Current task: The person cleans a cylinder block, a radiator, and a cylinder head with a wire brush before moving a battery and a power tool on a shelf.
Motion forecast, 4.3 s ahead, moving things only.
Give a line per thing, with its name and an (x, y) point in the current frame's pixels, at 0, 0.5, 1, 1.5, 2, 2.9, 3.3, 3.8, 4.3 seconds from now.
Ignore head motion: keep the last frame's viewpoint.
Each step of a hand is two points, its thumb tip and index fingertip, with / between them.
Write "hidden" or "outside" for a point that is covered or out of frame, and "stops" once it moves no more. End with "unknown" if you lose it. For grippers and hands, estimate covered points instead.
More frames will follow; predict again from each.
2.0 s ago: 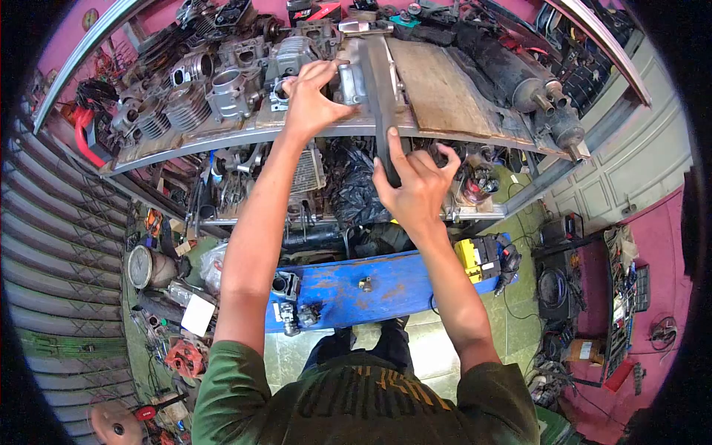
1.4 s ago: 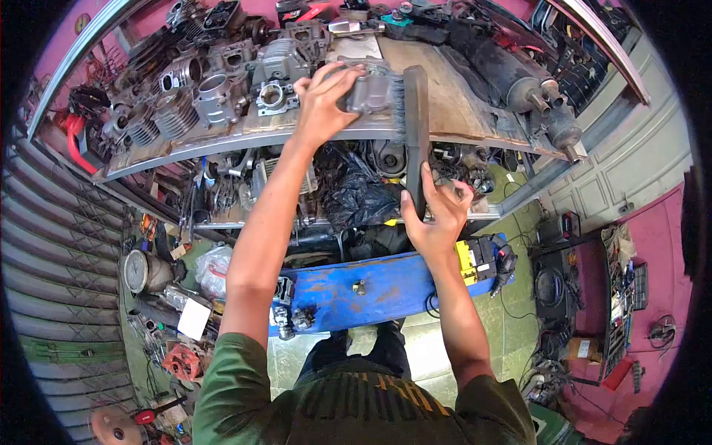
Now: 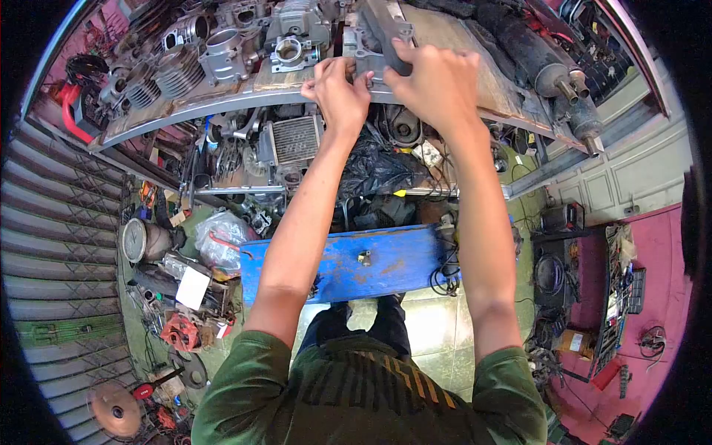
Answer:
wire brush: (385, 31) (378, 31) (397, 83) (409, 71) (432, 57) (412, 78) (461, 59) (479, 55) (490, 71)
smooth grey cylinder block: (369, 42) (378, 43) (378, 48) (379, 48) (383, 49) (380, 46) (385, 51) (387, 48) (386, 44)
left hand: (368, 73)/(356, 69) (365, 85)/(354, 77) (364, 89)/(355, 77) (368, 87)/(357, 79) (369, 82)/(355, 68) (372, 81)/(360, 72) (375, 75)/(361, 68) (374, 76)/(358, 62) (379, 79)/(382, 43)
right hand: (389, 71)/(398, 53) (388, 85)/(396, 54) (400, 144)/(409, 110) (407, 131)/(420, 97) (420, 108)/(436, 78) (401, 133)/(417, 101) (451, 108)/(464, 78) (480, 81)/(485, 70) (400, 67)/(399, 36)

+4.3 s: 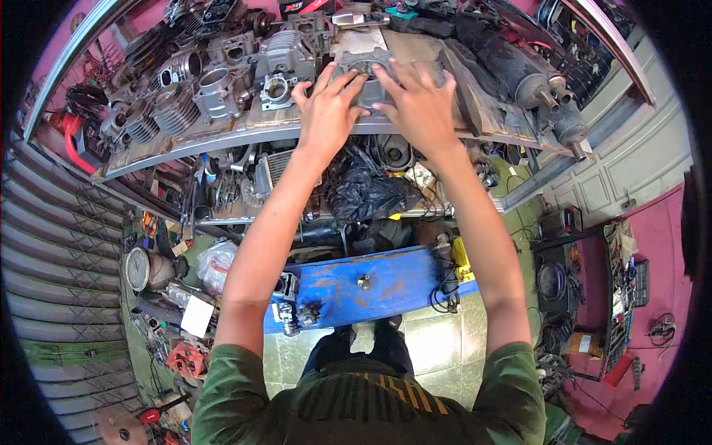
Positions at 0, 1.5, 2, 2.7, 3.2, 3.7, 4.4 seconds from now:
smooth grey cylinder block: (366, 78) (391, 57) (373, 64) (374, 67) (369, 66) (371, 56) (370, 40)
left hand: (362, 112)/(362, 77) (390, 68)/(386, 64) (363, 65)/(370, 55) (355, 48)/(352, 41) (346, 75)/(355, 52) (358, 65)/(355, 46) (354, 45)/(350, 37)
right hand: (381, 99)/(377, 69) (412, 67)/(396, 52) (385, 75)/(391, 67) (400, 54)/(401, 42) (383, 68)/(390, 60) (384, 57)/(383, 46) (380, 42)/(380, 33)

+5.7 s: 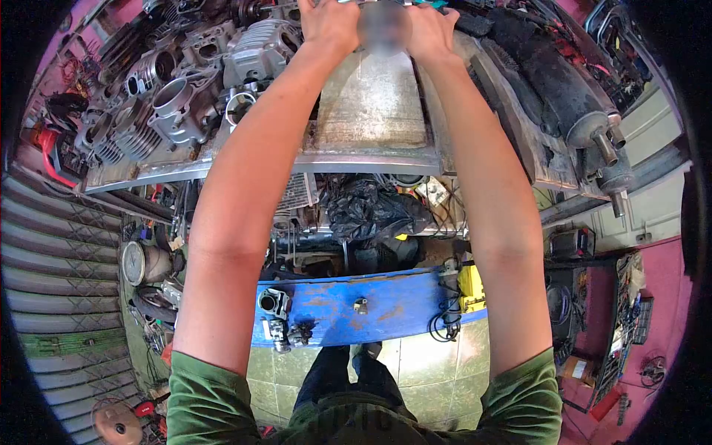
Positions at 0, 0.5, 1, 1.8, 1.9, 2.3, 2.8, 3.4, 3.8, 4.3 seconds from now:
finned cylinder block: (274, 301) (274, 301) (274, 301) (278, 307) (275, 303) (284, 296) (287, 294) (306, 295) (307, 294) (316, 301)
left hand: (355, 37)/(349, 27) (352, 31)/(346, 23) (346, 50)/(357, 43) (271, 318)/(274, 315) (261, 315)/(265, 314) (261, 306)/(261, 307) (268, 308)/(272, 307) (292, 312)/(293, 302) (294, 310)/(296, 295) (299, 320)/(305, 306)
right hand: (398, 30)/(397, 25) (399, 30)/(399, 28) (383, 59)/(380, 47) (285, 329)/(286, 325) (279, 326)/(280, 322) (272, 312)/(274, 310) (284, 307)/(285, 306) (307, 312)/(305, 302) (304, 310)/(304, 295) (313, 323)/(311, 305)

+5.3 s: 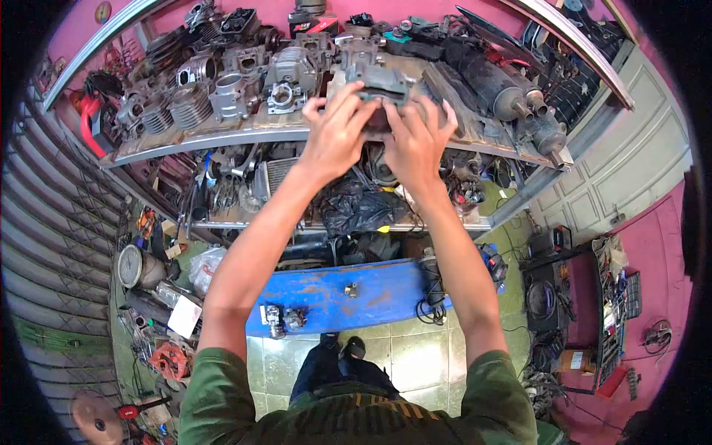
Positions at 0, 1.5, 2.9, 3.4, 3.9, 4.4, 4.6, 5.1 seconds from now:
wire brush: (442, 95) (440, 91) (372, 108) (370, 95) (365, 79) (380, 104) (388, 89) (390, 99)
finned cylinder block: (378, 95) (361, 73) (364, 78) stops
left hand: (359, 133)/(380, 105) (350, 91)/(337, 56) (348, 98)/(341, 58) (357, 100)/(345, 58) (356, 99)/(349, 57) (361, 101)/(349, 57) stops
right hand: (392, 133)/(387, 103) (445, 111)/(453, 98) (377, 164)/(387, 131) (368, 150)/(378, 120) (369, 133)/(375, 102) (377, 154)/(384, 124) (383, 137)/(395, 107) (386, 146)/(397, 117)

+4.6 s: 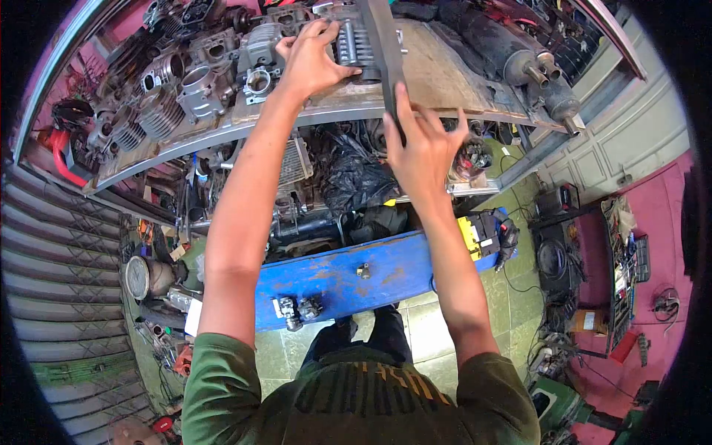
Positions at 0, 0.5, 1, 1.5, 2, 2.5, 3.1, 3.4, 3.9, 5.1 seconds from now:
wire brush: (387, 61) (390, 72) (401, 105) (434, 72) (431, 84) (400, 90) (397, 93) (371, 78) (365, 124) (389, 127)
finned cylinder block: (362, 47) (361, 48) (365, 49) (369, 49) (372, 58) (357, 66) (350, 63) (349, 70) (351, 69) (363, 73)
left hand: (356, 72)/(336, 22) (358, 75)/(338, 24) (359, 72)/(340, 22) (360, 76)/(339, 26) (351, 71)/(354, 30) (356, 87)/(333, 42) (351, 91)/(335, 71) (350, 104)/(341, 87) (341, 110)/(336, 95) (346, 110)/(346, 97)
right hand: (386, 119)/(399, 83) (390, 127)/(401, 94) (396, 158)/(410, 127) (421, 117)/(437, 91) (420, 138)/(436, 110) (391, 146)/(407, 112) (392, 151)/(405, 118) (378, 132)/(387, 97) (373, 184)/(379, 151) (392, 186)/(401, 156)

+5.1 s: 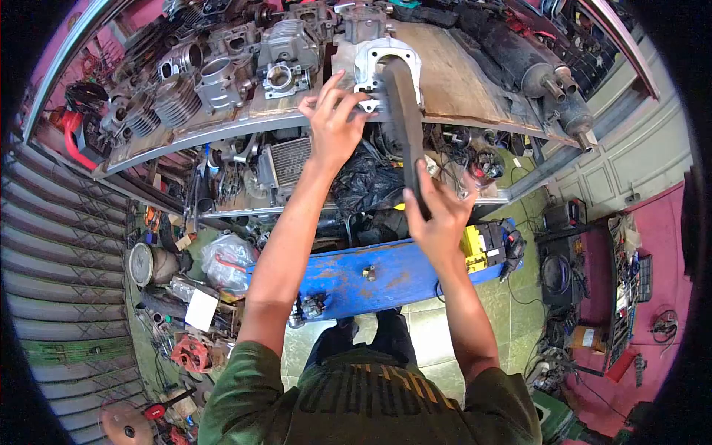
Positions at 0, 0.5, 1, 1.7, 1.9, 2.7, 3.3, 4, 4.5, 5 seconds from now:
wire brush: (408, 131) (418, 95) (417, 92) (437, 77) (441, 126) (416, 55) (423, 57) (440, 68) (445, 78) (445, 94)
finned cylinder block: (385, 76) (382, 71) (381, 69) (382, 65) (386, 68) (374, 46) (371, 55) (390, 51) (387, 55) (393, 67)
left hand: (365, 112)/(366, 99) (373, 111)/(368, 98) (374, 108)/(367, 93) (378, 104)/(366, 85) (373, 103)/(362, 87) (376, 66)/(356, 50) (366, 37)/(350, 24) (397, 60)/(386, 30) (387, 71)/(353, 35) (394, 95)/(364, 43)
right hand: (407, 190)/(418, 160) (417, 153)/(430, 119) (412, 148)/(424, 114) (435, 132)/(445, 103) (434, 180)/(447, 152) (418, 96)/(423, 74) (425, 99)/(431, 75) (439, 116)/(449, 88) (443, 126)/(454, 98) (439, 155)/(453, 119)

